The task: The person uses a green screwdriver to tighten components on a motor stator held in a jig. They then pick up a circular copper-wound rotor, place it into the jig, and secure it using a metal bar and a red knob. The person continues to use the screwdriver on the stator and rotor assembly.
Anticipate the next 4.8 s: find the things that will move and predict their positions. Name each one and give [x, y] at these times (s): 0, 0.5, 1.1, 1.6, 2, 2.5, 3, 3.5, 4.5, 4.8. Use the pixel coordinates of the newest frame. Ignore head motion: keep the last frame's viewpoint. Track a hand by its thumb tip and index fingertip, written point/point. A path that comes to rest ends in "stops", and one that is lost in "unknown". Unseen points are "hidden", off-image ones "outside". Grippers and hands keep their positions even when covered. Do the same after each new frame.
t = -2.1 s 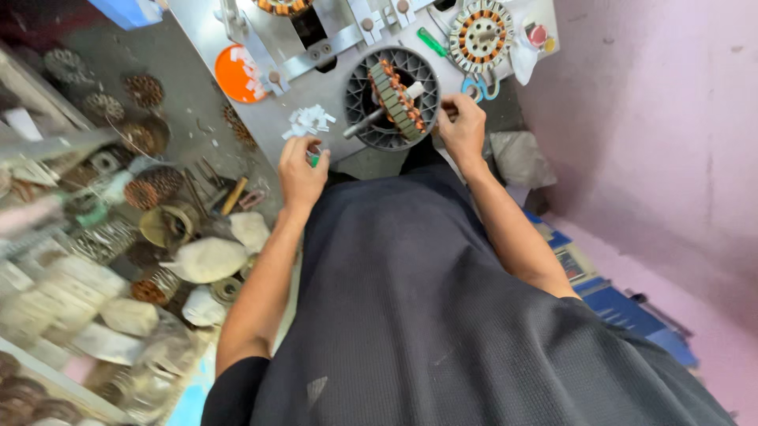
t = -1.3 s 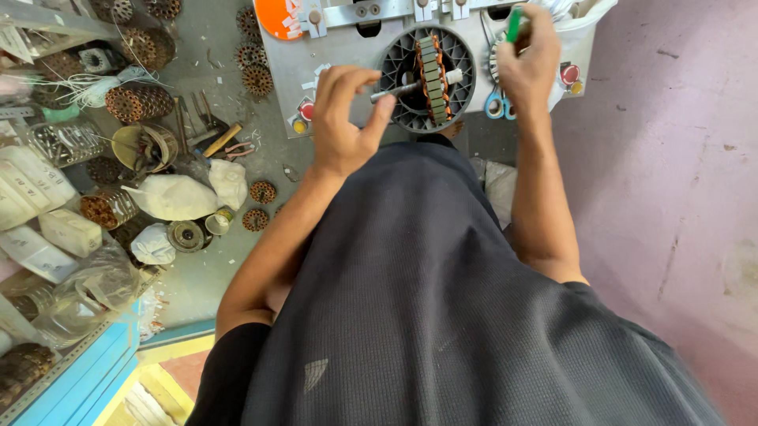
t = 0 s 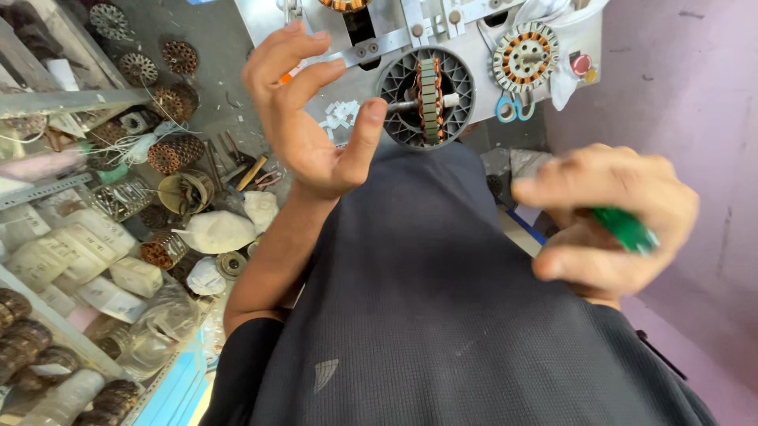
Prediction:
green screwdriver: [618, 225] [528, 109] [529, 103] [555, 111] [561, 106] [558, 119] [554, 122] [536, 120] [519, 108] [539, 96]
copper-wound stator with shaft: [430, 101] [430, 101] [430, 101] [430, 101] [430, 101] [430, 101] [430, 101] [446, 100] [454, 104] [455, 105]
left hand: [378, 100]/[342, 68] [272, 257]/[210, 274] [144, 258]/[68, 273] unknown
right hand: [542, 239]/[547, 178] [509, 118]/[531, 66] [503, 103]/[523, 58] [548, 94]/[574, 56] [547, 96]/[589, 63] [533, 117]/[597, 79] [519, 121]/[602, 87] [499, 113]/[595, 99] [490, 103]/[543, 87] [500, 93]/[569, 71]

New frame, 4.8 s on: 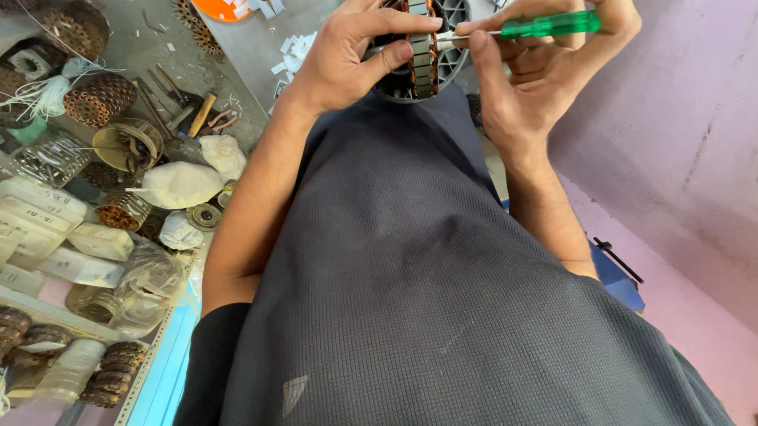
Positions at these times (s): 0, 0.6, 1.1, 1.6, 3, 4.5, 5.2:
green screwdriver: [531, 28] [488, 47] [617, 21] [594, 24] [475, 128] [456, 77] [490, 26]
left hand: [411, 49]/[430, 22] [412, 55]/[424, 23] [274, 55]/[247, 48] [277, 64]/[240, 59] [412, 115]/[412, 112] [418, 53]/[442, 24] [418, 76]/[438, 25]
right hand: [480, 28]/outside [456, 44]/[506, 12] [573, 17]/outside [560, 29]/outside [437, 115]/[441, 107] [447, 67]/[451, 61] [444, 54]/[453, 41]

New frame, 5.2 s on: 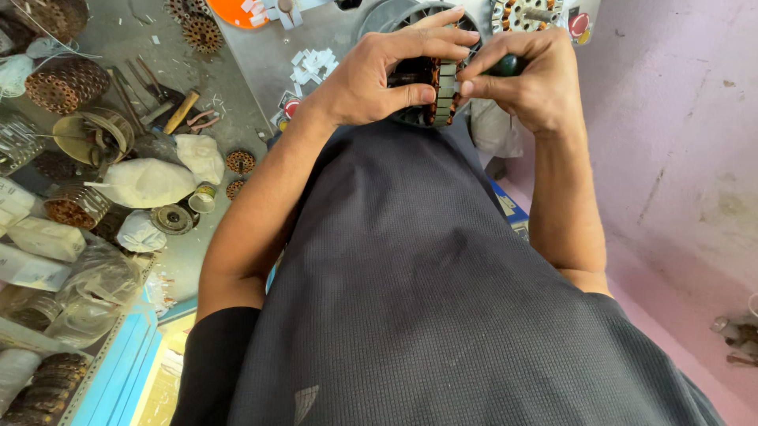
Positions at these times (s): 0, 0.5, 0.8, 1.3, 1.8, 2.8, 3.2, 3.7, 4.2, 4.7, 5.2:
green screwdriver: [505, 66] [507, 60] [573, 29] [522, 36] [535, 24] [514, 26] [457, 73] [504, 26] [492, 45] stops
left hand: [436, 101]/[462, 58] [435, 99]/[458, 54] [432, 96]/[459, 52] [428, 108]/[462, 39] [424, 99]/[456, 41] [421, 90]/[454, 39] [413, 92]/[451, 39] [418, 94]/[451, 39] [418, 92]/[452, 38] [419, 91]/[452, 38] [425, 92]/[452, 40]
right hand: [459, 85]/[469, 74] [465, 79]/[484, 53] [557, 32]/outside [477, 59]/outside [479, 55]/outside [476, 60]/outside [449, 79]/[454, 25] [473, 74]/outside [461, 76]/[527, 7] [467, 69]/[555, 6] [464, 66]/[535, 18]

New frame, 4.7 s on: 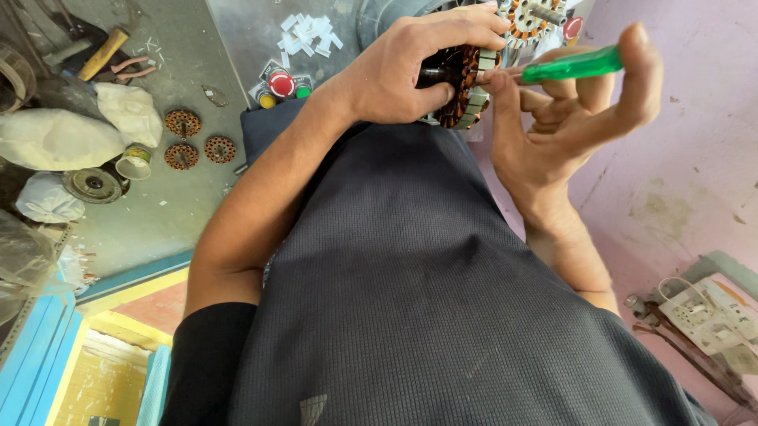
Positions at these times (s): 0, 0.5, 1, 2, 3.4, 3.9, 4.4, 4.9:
green screwdriver: [559, 69] [557, 68] [560, 82] [584, 70] [582, 116] [566, 127] [562, 121] [559, 118]
copper-wound stator with shaft: [470, 80] [473, 82] [476, 81] [475, 81] [486, 79] [485, 74] [484, 84] [483, 82]
left hand: [441, 89]/[495, 41] [448, 91]/[495, 43] [458, 86]/[496, 43] [459, 82]/[498, 39] [462, 78]/[499, 46] [466, 113]/[501, 45] [459, 95]/[496, 61] [459, 91]/[500, 56]
right hand: [507, 78]/[649, 45] [504, 75]/[636, 54] [510, 75]/[632, 68] [523, 64]/[666, 50] [527, 98]/[645, 118] [520, 108]/[641, 132] [508, 111]/[636, 114] [508, 108]/[631, 113]

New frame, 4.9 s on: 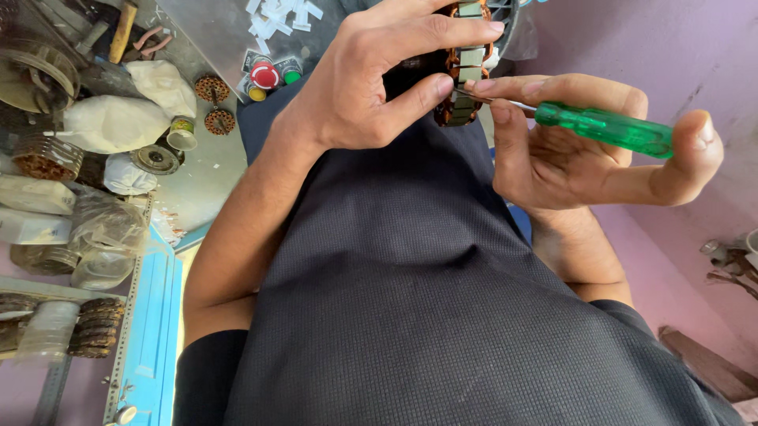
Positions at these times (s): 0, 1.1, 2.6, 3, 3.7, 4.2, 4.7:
green screwdriver: [577, 121] [594, 116] [659, 122] [541, 77] [651, 19] [648, 14] [616, 55]
copper-wound stator with shaft: [467, 69] [470, 72] [499, 101] [527, 170] [541, 172] [574, 148] [574, 154]
left hand: [438, 83]/[484, 29] [432, 81]/[480, 36] [475, 122]/[502, 19] [483, 159]/[576, 4] [502, 138]/outside [525, 132]/outside [528, 126]/outside
right hand: [512, 94]/[690, 134] [513, 97]/[709, 124] [575, 97]/[728, 83] [504, 74]/[561, 9] [574, 3]/outside [584, 1]/outside [564, 30]/outside

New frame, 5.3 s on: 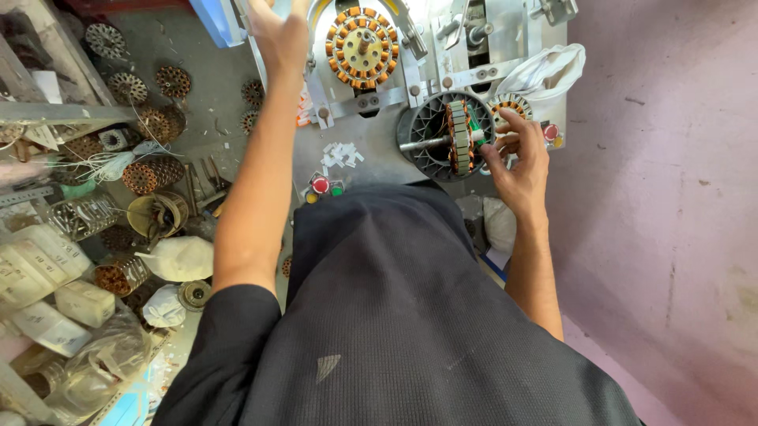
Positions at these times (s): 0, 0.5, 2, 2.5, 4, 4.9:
left hand: outside outside [395, 173]/[410, 150] [412, 171]/[413, 164] [369, 150]/[354, 125] [400, 134]/[409, 135]
right hand: [484, 147]/[502, 110] [503, 116]/[511, 97] [448, 135]/[430, 134] [443, 170]/[433, 163] [476, 67]/[483, 66] [485, 160]/[487, 156]

